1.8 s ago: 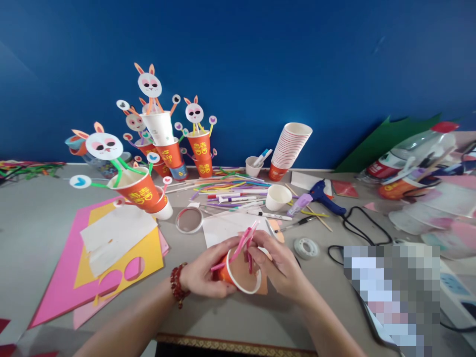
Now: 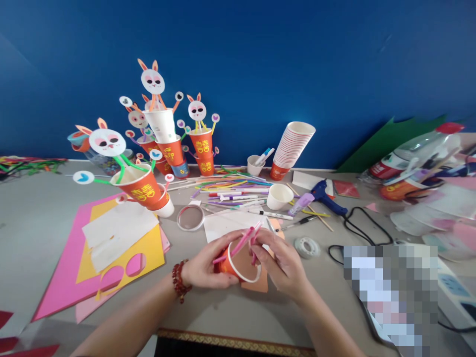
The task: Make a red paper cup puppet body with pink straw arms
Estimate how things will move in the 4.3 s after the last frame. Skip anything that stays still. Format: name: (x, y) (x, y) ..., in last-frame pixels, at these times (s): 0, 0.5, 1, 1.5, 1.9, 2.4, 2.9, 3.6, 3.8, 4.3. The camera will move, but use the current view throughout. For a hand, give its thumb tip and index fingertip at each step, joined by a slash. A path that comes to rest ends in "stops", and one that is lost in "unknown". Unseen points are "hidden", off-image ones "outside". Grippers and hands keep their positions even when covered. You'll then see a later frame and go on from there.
taped pink straw bundle: (245, 240) (245, 241) (246, 240) (248, 235) (249, 230) (250, 241) (251, 240) (254, 246) stops
right hand: (256, 246)/(247, 246) (255, 247)/(246, 246) (255, 246)/(248, 248) (251, 249)/(246, 243) (249, 249)/(242, 235) (246, 256)/(243, 255) (244, 259)/(242, 258) (244, 266)/(247, 267) (245, 264)/(248, 265) (247, 258)/(248, 265)

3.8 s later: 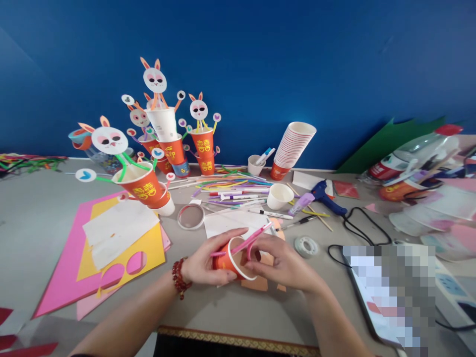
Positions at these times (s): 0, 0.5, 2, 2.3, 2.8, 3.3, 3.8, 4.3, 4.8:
red paper cup: (235, 260) (235, 258) (240, 266) (238, 263) (239, 264) (232, 252) (221, 241) (224, 241) (240, 246)
taped pink straw bundle: (252, 239) (255, 241) (261, 231) (265, 229) (261, 227) (245, 216) (230, 204) (235, 206) (251, 215)
left hand: (234, 285)/(245, 231) (236, 284)/(245, 231) (242, 260)/(253, 243) (238, 253)/(246, 236) (237, 263)/(251, 238) (228, 243)/(238, 229) (218, 230)/(223, 219) (221, 235)/(226, 217) (225, 230)/(228, 231)
right hand: (246, 263)/(248, 263) (248, 256)/(248, 264) (249, 233)/(250, 237) (253, 231)/(251, 234) (250, 236)/(249, 234) (253, 231)/(252, 232) (244, 237)/(250, 248) (245, 239)/(245, 225) (237, 245)/(240, 222)

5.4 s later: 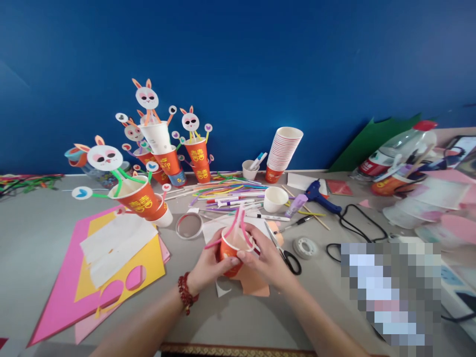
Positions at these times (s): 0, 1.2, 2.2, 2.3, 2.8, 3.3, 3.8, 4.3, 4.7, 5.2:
red paper cup: (234, 253) (220, 243) (235, 250) (235, 248) (236, 252) (236, 253) (231, 245) (227, 242) (226, 241) (230, 244)
taped pink straw bundle: (238, 226) (224, 213) (248, 229) (247, 226) (248, 223) (246, 223) (235, 214) (230, 210) (230, 210) (237, 214)
left hand: (237, 257)/(236, 227) (219, 238)/(221, 230) (237, 258)/(235, 231) (229, 252)/(231, 230) (218, 234)/(220, 237) (233, 252)/(234, 231) (228, 241)/(232, 231) (223, 236)/(225, 226) (222, 236)/(223, 227) (227, 242)/(226, 227)
right hand: (239, 248)/(238, 227) (242, 238)/(246, 255) (235, 257)/(236, 230) (237, 251)/(238, 230) (240, 243)/(240, 232) (241, 242)/(241, 230) (259, 222)/(249, 228) (247, 233)/(247, 237) (247, 234)/(248, 239) (253, 228)/(245, 225)

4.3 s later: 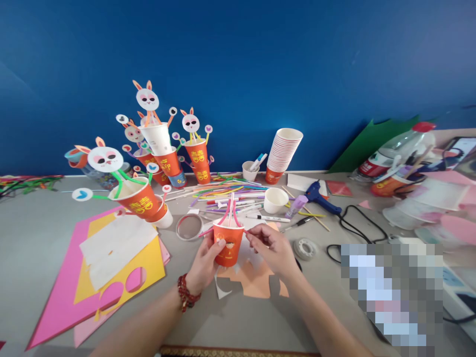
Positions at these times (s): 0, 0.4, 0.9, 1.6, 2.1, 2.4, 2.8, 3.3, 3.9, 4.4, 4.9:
red paper cup: (228, 243) (227, 243) (231, 246) (229, 246) (228, 249) (231, 245) (234, 242) (235, 250) (235, 255) stops
taped pink straw bundle: (231, 211) (231, 211) (237, 216) (236, 216) (231, 223) (241, 228) (242, 227) (236, 232) (234, 232) (230, 232) (230, 232)
left hand: (223, 238)/(225, 227) (223, 238)/(224, 228) (228, 243)/(227, 229) (226, 245)/(227, 229) (218, 245)/(232, 235) (218, 243)/(228, 226) (220, 239)/(223, 234) (235, 242)/(236, 247) (238, 247)/(236, 255) (241, 254)/(236, 256) (237, 249)/(234, 254)
right hand: (247, 234)/(248, 238) (248, 235)/(248, 240) (254, 230)/(245, 227) (258, 231)/(248, 228) (249, 253)/(246, 240) (248, 254)/(243, 251) (246, 249)/(247, 249) (243, 253)/(239, 254) (245, 264)/(240, 269) (246, 266)/(241, 270) (246, 265)/(239, 266)

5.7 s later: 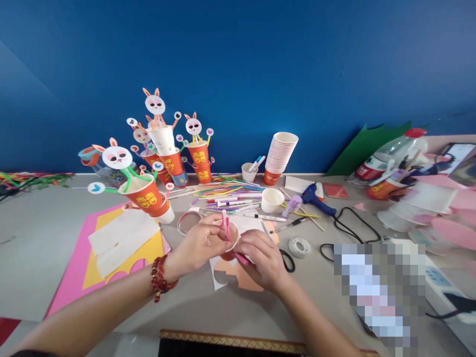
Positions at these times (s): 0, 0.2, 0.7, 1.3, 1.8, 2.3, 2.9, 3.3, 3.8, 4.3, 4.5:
red paper cup: (228, 243) (227, 243) (228, 239) (230, 236) (232, 232) (234, 235) (236, 237) (234, 239) stops
taped pink straw bundle: (226, 227) (224, 228) (229, 229) (235, 231) (244, 232) (245, 235) (243, 238) (240, 236) (237, 234) (239, 240) (238, 239)
left hand: (234, 242)/(232, 248) (234, 241)/(231, 247) (234, 238)/(232, 245) (230, 245)/(234, 246) (229, 242)/(240, 241) (232, 248)/(240, 246) (232, 246)/(239, 249) (234, 247)/(237, 247) (231, 244)/(235, 246) (229, 250)/(236, 252) (230, 249)/(236, 254)
right hand: (240, 253)/(233, 253) (237, 251)/(231, 253) (240, 246)/(235, 246) (238, 245)/(240, 244) (239, 244)/(241, 241) (239, 245)/(241, 244) (240, 248)/(238, 247) (240, 248)/(237, 247) (238, 248)/(237, 245) (238, 253)/(237, 252) (238, 254)/(236, 253)

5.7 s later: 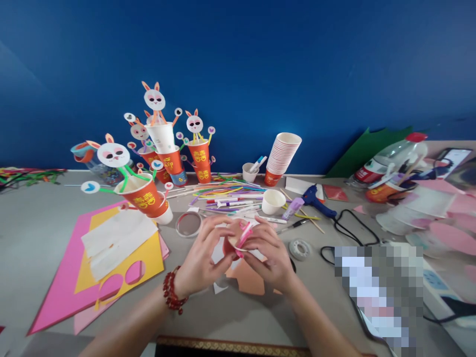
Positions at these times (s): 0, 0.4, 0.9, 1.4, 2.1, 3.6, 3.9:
red paper cup: (234, 245) (235, 251) (238, 254) (228, 251) (220, 247) (235, 244) (236, 244)
taped pink straw bundle: (243, 237) (237, 222) (238, 219) (224, 214) (223, 215) (228, 213) (227, 216)
left hand: (232, 250)/(238, 236) (237, 256)/(229, 215) (226, 242)/(226, 212) (229, 251)/(231, 217) (217, 247)/(220, 210) (202, 219)/(210, 208) (222, 233)/(228, 229)
right hand: (242, 251)/(241, 252) (247, 256)/(248, 241) (255, 239)/(247, 225) (252, 239)/(245, 227) (250, 246)/(241, 232) (255, 247)/(250, 247) (251, 251)/(247, 252)

